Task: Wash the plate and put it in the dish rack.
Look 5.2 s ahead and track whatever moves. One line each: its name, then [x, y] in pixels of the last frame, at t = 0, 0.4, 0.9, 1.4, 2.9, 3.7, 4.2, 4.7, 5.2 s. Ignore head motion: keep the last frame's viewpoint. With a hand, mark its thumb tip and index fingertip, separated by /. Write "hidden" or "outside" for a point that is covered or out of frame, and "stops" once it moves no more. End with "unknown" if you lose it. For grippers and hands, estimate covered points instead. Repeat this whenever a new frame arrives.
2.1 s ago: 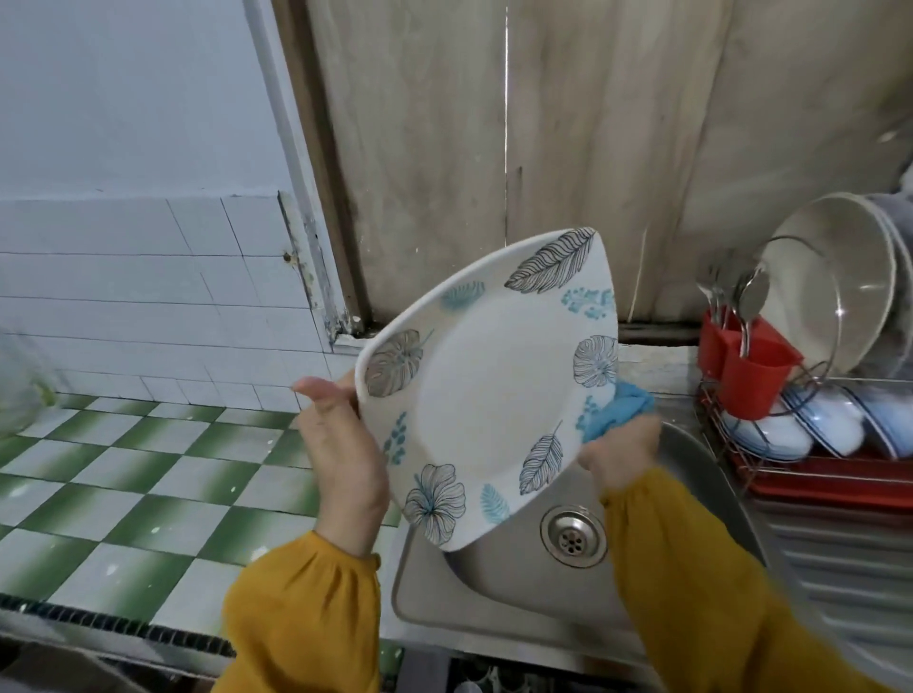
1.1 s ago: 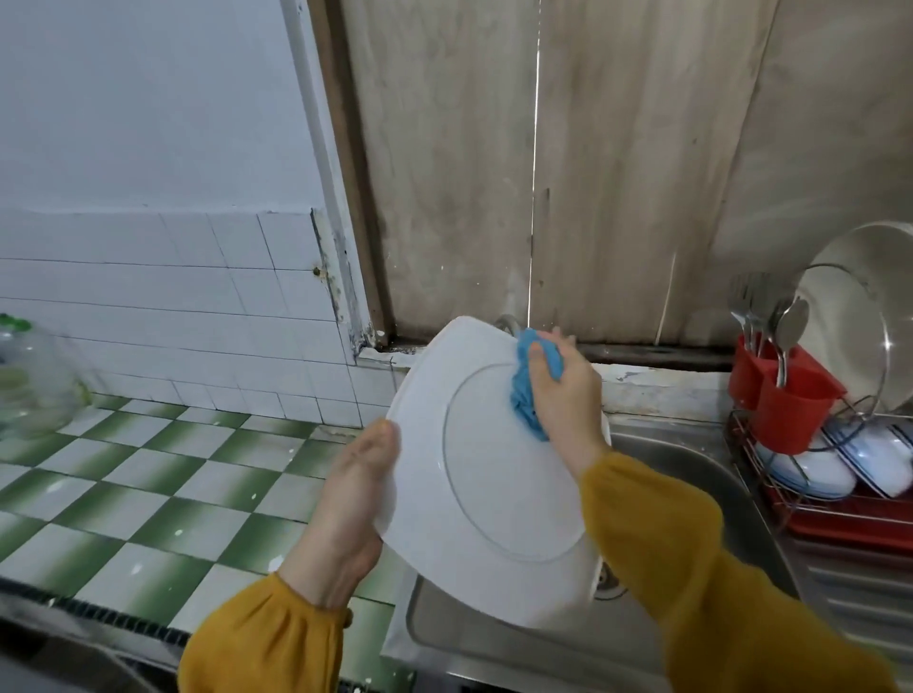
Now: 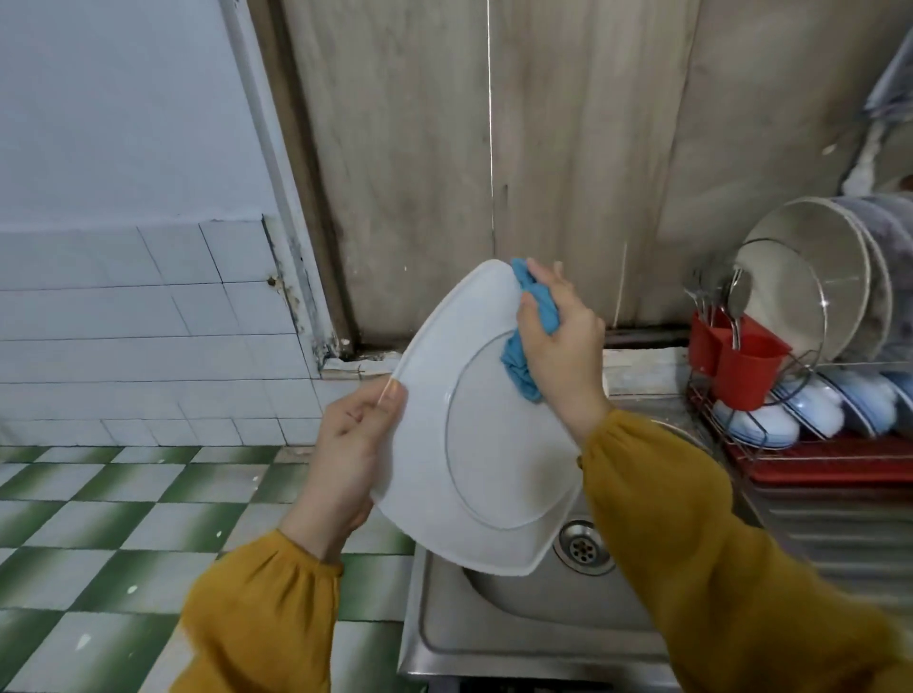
white square plate with leaf pattern: [478, 421] [547, 422] [777, 430] outside outside outside outside outside outside
blue cloth: [528, 336] [598, 419] outside outside outside outside outside outside outside
left hand: [407, 378]/[432, 396] [493, 349]/[519, 358] [670, 314]/[706, 305] outside outside outside outside outside outside
right hand: [524, 300]/[528, 264] [583, 378]/[573, 329] [879, 605]/outside outside outside outside outside outside outside

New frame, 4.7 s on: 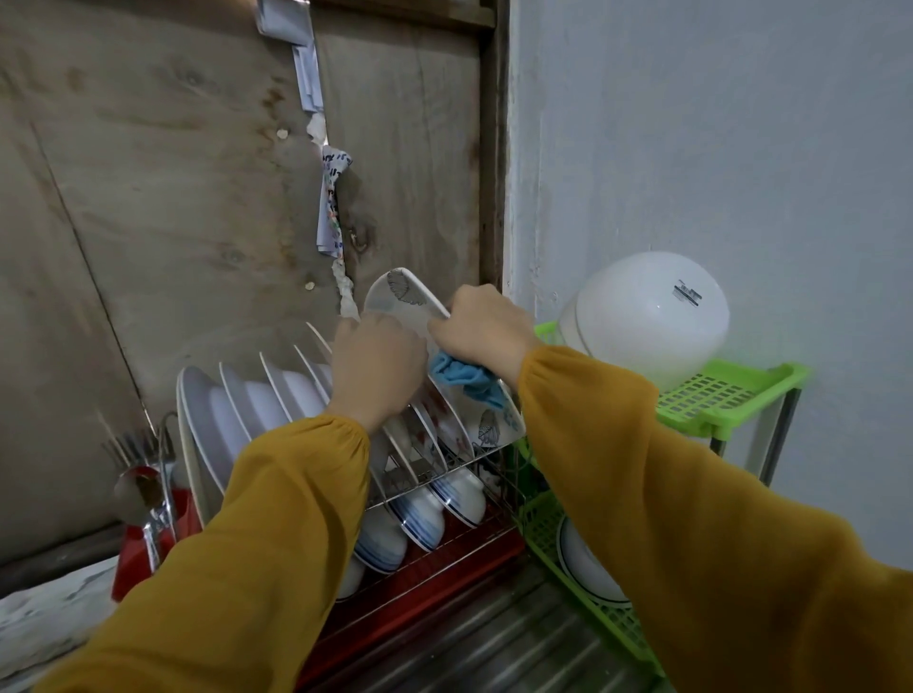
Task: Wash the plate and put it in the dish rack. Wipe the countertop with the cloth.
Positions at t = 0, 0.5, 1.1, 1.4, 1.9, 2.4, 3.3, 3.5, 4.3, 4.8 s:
white square plate with leaf pattern: [439, 357] [459, 335] [443, 347] [424, 346] [423, 356] [423, 356] hidden hidden hidden hidden
blue cloth: [468, 379] [496, 392] [474, 396] [463, 417] [445, 451] outside hidden hidden hidden hidden
left hand: [420, 335]/[403, 348] [411, 337]/[390, 357] [411, 339]/[391, 359] [414, 338]/[396, 357] [382, 403]/[393, 392] outside unknown
right hand: [433, 317]/[447, 326] [501, 326]/[501, 335] [475, 334]/[474, 335] [437, 351]/[452, 354] [449, 376]/[439, 385] outside unknown

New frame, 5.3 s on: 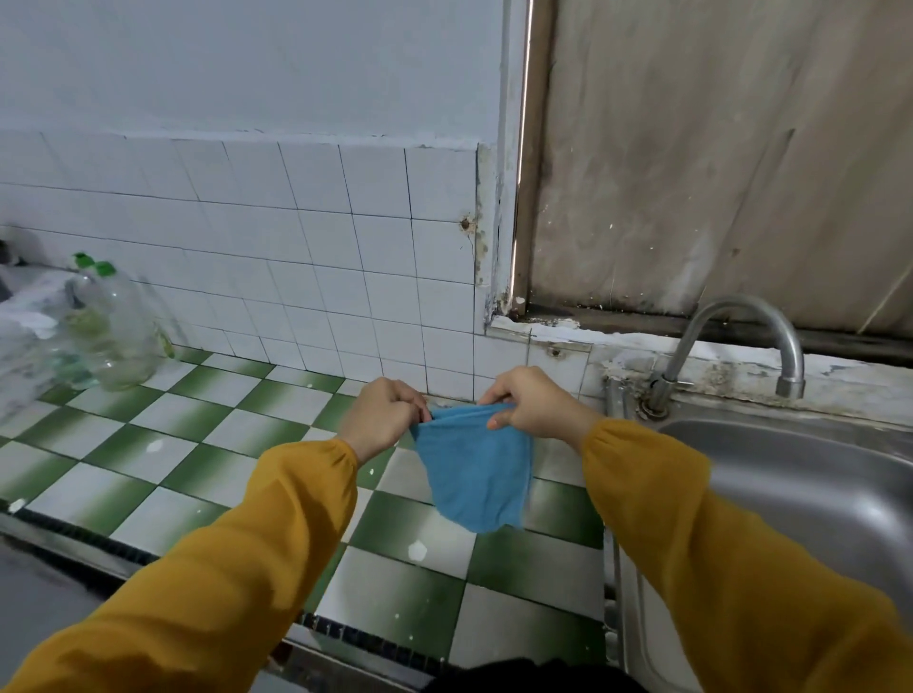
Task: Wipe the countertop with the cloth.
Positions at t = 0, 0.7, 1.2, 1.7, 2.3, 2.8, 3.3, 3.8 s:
blue cloth: [475, 462] [431, 552] [424, 547] [453, 440] [415, 610] [543, 440] [433, 597] [519, 499]
left hand: [407, 416]/[430, 423] [393, 560]/[392, 556] [328, 552]/[316, 524] [319, 541]/[298, 523] [326, 550]/[303, 526] [334, 544]/[318, 522] stops
right hand: [488, 421]/[478, 403] [462, 559]/[451, 555] [415, 575]/[397, 548] [453, 449]/[459, 425] [406, 637]/[406, 598] [533, 449]/[550, 432] [424, 624]/[424, 586] [508, 510]/[525, 484]

